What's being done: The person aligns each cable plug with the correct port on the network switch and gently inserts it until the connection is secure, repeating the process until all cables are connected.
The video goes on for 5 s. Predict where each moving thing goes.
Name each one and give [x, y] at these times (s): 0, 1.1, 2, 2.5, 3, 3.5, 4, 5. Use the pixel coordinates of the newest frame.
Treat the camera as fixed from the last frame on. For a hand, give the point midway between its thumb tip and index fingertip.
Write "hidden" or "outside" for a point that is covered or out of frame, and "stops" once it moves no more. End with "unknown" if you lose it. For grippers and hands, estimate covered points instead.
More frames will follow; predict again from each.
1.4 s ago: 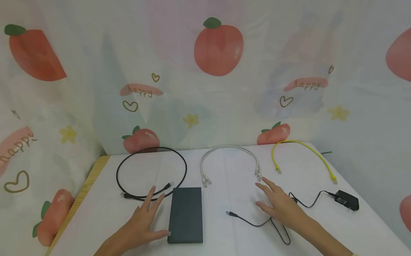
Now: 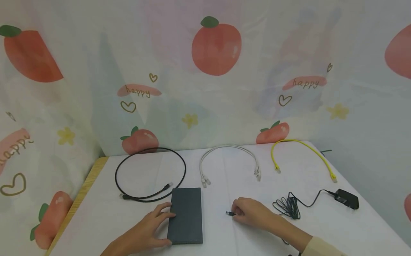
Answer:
right hand: [240, 214] [239, 205] [228, 198] [222, 196] [217, 194] [215, 193] stops

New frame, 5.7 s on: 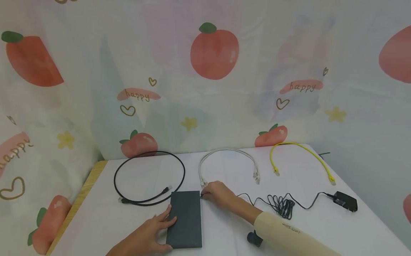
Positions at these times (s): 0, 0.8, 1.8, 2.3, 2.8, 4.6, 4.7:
right hand: [210, 195] [208, 195] [221, 186] [246, 169] [282, 163] unknown

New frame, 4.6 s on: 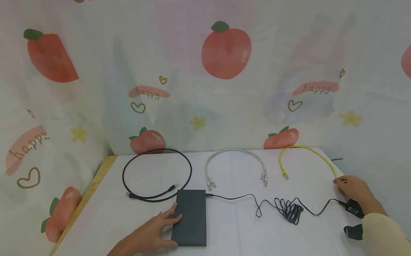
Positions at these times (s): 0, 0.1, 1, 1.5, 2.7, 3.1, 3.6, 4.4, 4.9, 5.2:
yellow ethernet cable: hidden [310, 149] [322, 152] [336, 161] [341, 175] [340, 181] [337, 190] [338, 198] [335, 201] [333, 203]

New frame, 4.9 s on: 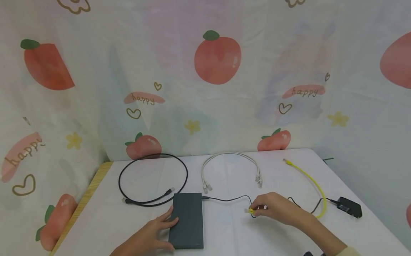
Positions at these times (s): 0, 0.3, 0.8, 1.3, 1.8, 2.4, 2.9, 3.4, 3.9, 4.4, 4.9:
yellow ethernet cable: [324, 196] [321, 197] [308, 201] [302, 206] [299, 209] [297, 211] [297, 211] [297, 211] [299, 213] stops
right hand: [259, 214] [254, 217] [244, 224] [234, 231] [222, 238] [218, 237] stops

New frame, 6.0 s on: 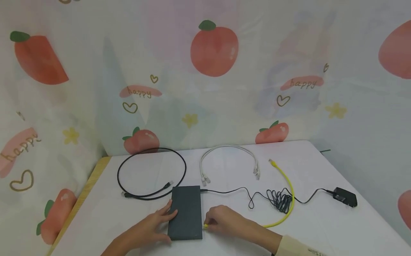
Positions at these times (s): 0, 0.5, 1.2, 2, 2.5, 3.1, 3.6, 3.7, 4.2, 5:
yellow ethernet cable: [293, 206] [291, 205] [294, 213] [296, 215] [297, 215] [288, 210] stops
right hand: [214, 227] [214, 227] [214, 226] [213, 226] [212, 225] [211, 199] [210, 181] [210, 182] [209, 180] [216, 145]

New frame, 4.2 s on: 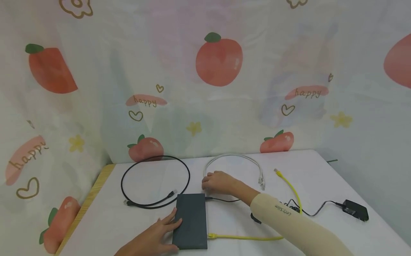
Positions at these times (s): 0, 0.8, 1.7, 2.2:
white ethernet cable: [234, 155] hidden [260, 138] [319, 103]
right hand: [214, 189] [220, 153] [285, 97] [367, 56]

